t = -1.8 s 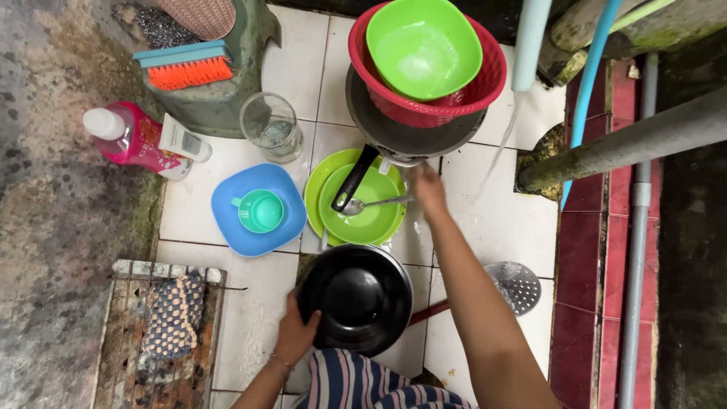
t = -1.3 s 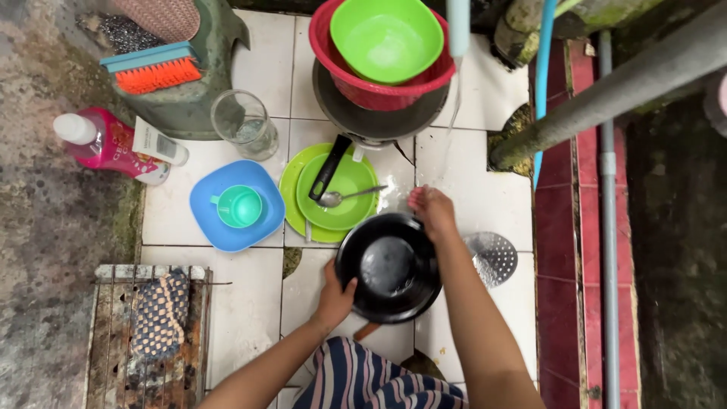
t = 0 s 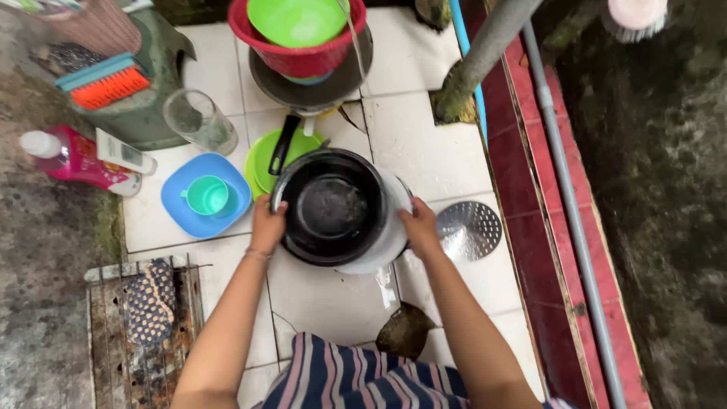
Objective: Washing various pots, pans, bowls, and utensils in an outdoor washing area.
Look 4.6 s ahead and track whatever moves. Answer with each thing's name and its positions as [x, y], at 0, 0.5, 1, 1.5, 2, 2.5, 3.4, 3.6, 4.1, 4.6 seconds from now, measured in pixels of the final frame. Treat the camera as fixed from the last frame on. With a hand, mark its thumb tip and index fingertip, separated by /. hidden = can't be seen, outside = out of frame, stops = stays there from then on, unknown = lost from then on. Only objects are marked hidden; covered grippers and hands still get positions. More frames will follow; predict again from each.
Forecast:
black bowl: [329, 207] [266, 251] [254, 243] [258, 241] [276, 250] [286, 303] [335, 342] stops
black bowl with rice scraps: hidden [302, 264] [302, 264] [302, 264] [302, 264] [302, 264] [595, 326] outside outside hidden
white round plate: [384, 233] [316, 262] [312, 241] [316, 238] [330, 248] hidden hidden hidden hidden hidden
teal square plate: hidden [363, 214] [374, 222] [422, 156] [380, 235] [325, 252] hidden hidden hidden hidden
left hand: [284, 202]/[273, 193] [240, 256]/[229, 241] [231, 255]/[217, 238] [236, 252]/[223, 237] [252, 260]/[238, 242] [250, 301]/[242, 283] [443, 199]/[422, 176] [566, 242]/[547, 243] outside outside
right hand: [394, 215]/[397, 207] [331, 246]/[330, 232] [414, 214]/[424, 204] [464, 172]/[474, 170] [419, 220]/[427, 213] [359, 272]/[352, 276] [548, 229]/[539, 236] [649, 278]/[633, 279] outside outside

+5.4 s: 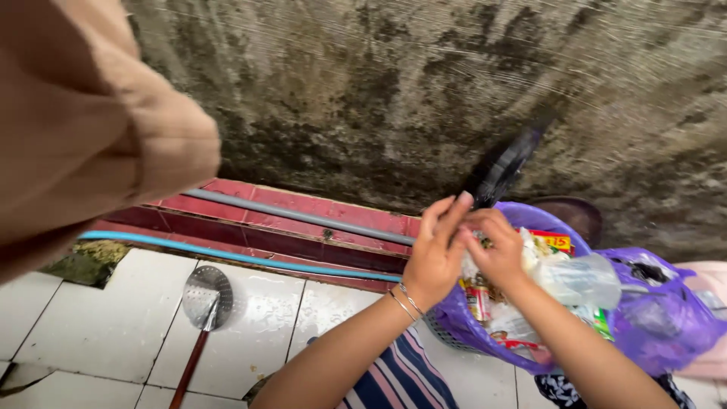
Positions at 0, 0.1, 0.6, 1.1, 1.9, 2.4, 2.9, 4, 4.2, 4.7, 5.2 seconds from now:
black bowl with rice scraps: [500, 170] [486, 184] [317, 212] outside outside outside outside outside outside outside outside
metal skimmer with wooden handle: [208, 310] [208, 310] [208, 310] [208, 310] [235, 326] [247, 310] [245, 313] [256, 309] [267, 317] [161, 347] [34, 400]
left hand: [462, 230]/[457, 195] [464, 238]/[461, 204] [262, 242]/[257, 235] outside outside unknown
right hand: [465, 232]/[470, 228] [504, 242]/[505, 233] [375, 203]/[372, 195] outside/[225, 397] [221, 353]/[209, 345] [238, 333]/[225, 331] [234, 339]/[223, 334] [237, 339]/[224, 334] [235, 333]/[224, 327] [159, 377]/[139, 376] [65, 384]/[63, 384]

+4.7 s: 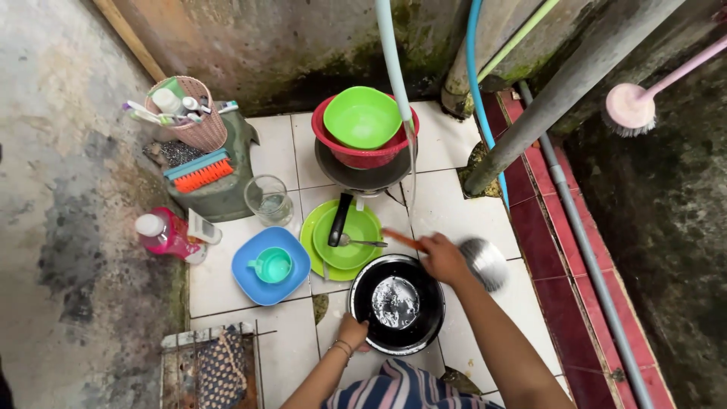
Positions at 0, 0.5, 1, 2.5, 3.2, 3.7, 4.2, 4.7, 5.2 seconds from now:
black bowl with rice scraps: [396, 303] [402, 306] [402, 306] [402, 306] [395, 294] [406, 287] [420, 264] [422, 229] [415, 221]
metal skimmer with wooden handle: [475, 261] [419, 198] [415, 220] [421, 202] [496, 268] [503, 267] [505, 277] stops
left hand: [368, 320]/[355, 317] [383, 232]/[380, 247] [394, 182]/[399, 175] [389, 200]/[381, 183] [396, 243]/[396, 239] [382, 245]/[375, 239] [388, 242]/[375, 247] [393, 220]/[383, 221] [392, 213]/[381, 210]
right hand: [426, 256]/[421, 240] [416, 201]/[414, 198] [405, 183]/[404, 172] [468, 243]/[462, 218] [509, 310]/[510, 304] [469, 287]/[479, 285] [451, 265]/[455, 256] [415, 229]/[408, 217] [396, 206]/[402, 186]

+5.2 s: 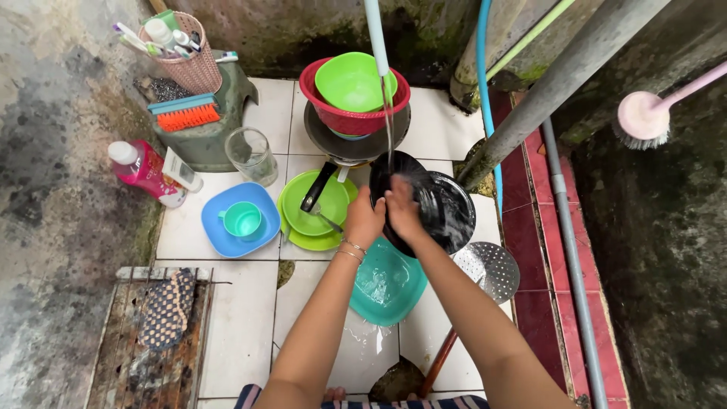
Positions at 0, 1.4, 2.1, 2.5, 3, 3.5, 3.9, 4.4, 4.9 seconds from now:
black bowl: [448, 212] [433, 217] [421, 217] [401, 223] [397, 233] [415, 220] [372, 196] [343, 194] [259, 269]
black bowl with rice scraps: [403, 204] [321, 274] [299, 326] [303, 308] [278, 314] [266, 307] [235, 314] stops
left hand: [383, 197]/[373, 193] [305, 240]/[294, 230] [264, 319]/[263, 309] [280, 292]/[288, 273] [260, 315]/[261, 305] [258, 319]/[247, 317] [277, 268]/[271, 274] [334, 233]/[332, 227] [274, 247]/[264, 244]
right hand: [389, 194]/[399, 176] [445, 232]/[473, 228] [439, 238]/[471, 238] [421, 244]/[451, 242] [430, 237]/[455, 235] [454, 204]/[464, 199] [418, 158]/[425, 150] [403, 162]/[402, 158] [344, 230]/[344, 222]

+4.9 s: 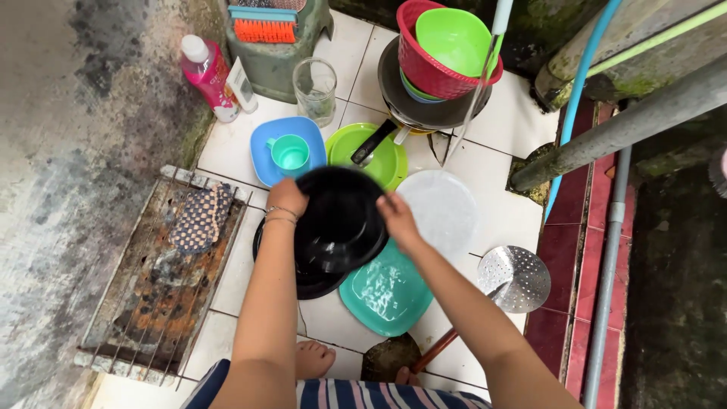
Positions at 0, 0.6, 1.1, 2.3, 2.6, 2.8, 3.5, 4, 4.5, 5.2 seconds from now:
black bowl: [337, 219] [318, 226] [325, 221] [325, 221] [325, 221] [325, 221] [325, 221] hidden hidden hidden
white round plate: [437, 214] [434, 207] [441, 196] [417, 159] [345, 180] [311, 227] [288, 247] [300, 247] [272, 257] [344, 238]
teal square plate: [386, 291] [386, 291] [386, 291] [386, 291] [386, 291] [381, 288] [434, 184] [419, 143] [327, 234] [297, 248]
small green round bowl: [366, 155] [366, 155] [366, 155] [366, 155] [366, 155] [366, 155] [366, 155] [366, 155] [366, 155] [382, 170]
left hand: [306, 194]/[297, 188] [287, 218]/[272, 206] [343, 218]/[337, 216] [370, 154]/[363, 148] [303, 183]/[303, 172] [265, 232]/[256, 221] [249, 268]/[238, 267] [264, 276]/[250, 266] [261, 258]/[255, 259] [259, 263]/[246, 261]
right hand: [381, 199]/[382, 191] [459, 219]/[486, 219] [472, 207]/[484, 205] [460, 166]/[464, 162] [418, 248]/[425, 239] [404, 272]/[411, 262] [465, 164]/[466, 157] [459, 148]/[456, 144] [370, 230]/[371, 227] [396, 195]/[402, 189]

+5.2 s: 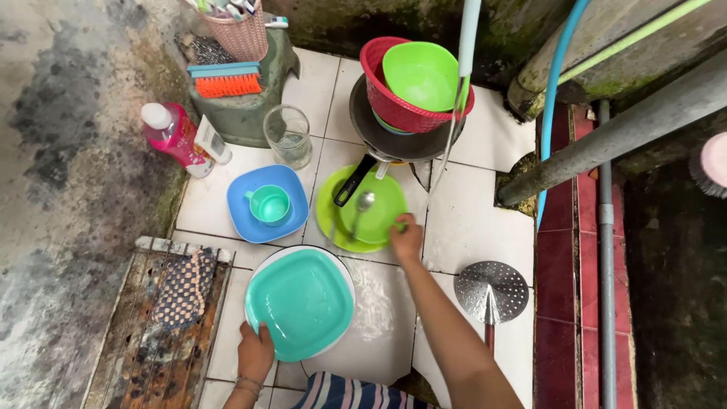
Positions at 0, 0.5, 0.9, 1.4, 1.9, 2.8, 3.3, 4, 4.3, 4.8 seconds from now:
small green round bowl: [373, 209] [425, 219] [427, 221] [434, 220] [434, 220] [425, 227] [418, 203] [410, 211] [405, 219] [451, 257]
lime green plate: [335, 222] [335, 222] [335, 222] [335, 222] [335, 222] [335, 222] [335, 222] [335, 222] [335, 222] [414, 221]
metal spoon: [362, 209] [442, 215] [451, 209] [440, 198] [453, 194] [383, 328] [383, 317] stops
left hand: [264, 322]/[250, 321] [266, 320]/[251, 323] [271, 323]/[252, 329] [408, 211]/[405, 212] [433, 200]/[430, 200] [372, 282]/[374, 282] [385, 256]/[383, 256] [386, 223]/[375, 208] [373, 230]/[366, 211] [385, 243]/[376, 216]
right hand: [392, 227]/[396, 220] [431, 236]/[439, 226] [453, 226]/[453, 225] [431, 212]/[426, 212] [437, 219]/[432, 225] [444, 245]/[461, 234] [438, 210]/[431, 191] [444, 193]/[445, 186] [439, 210]/[440, 193] [485, 272]/[470, 254]

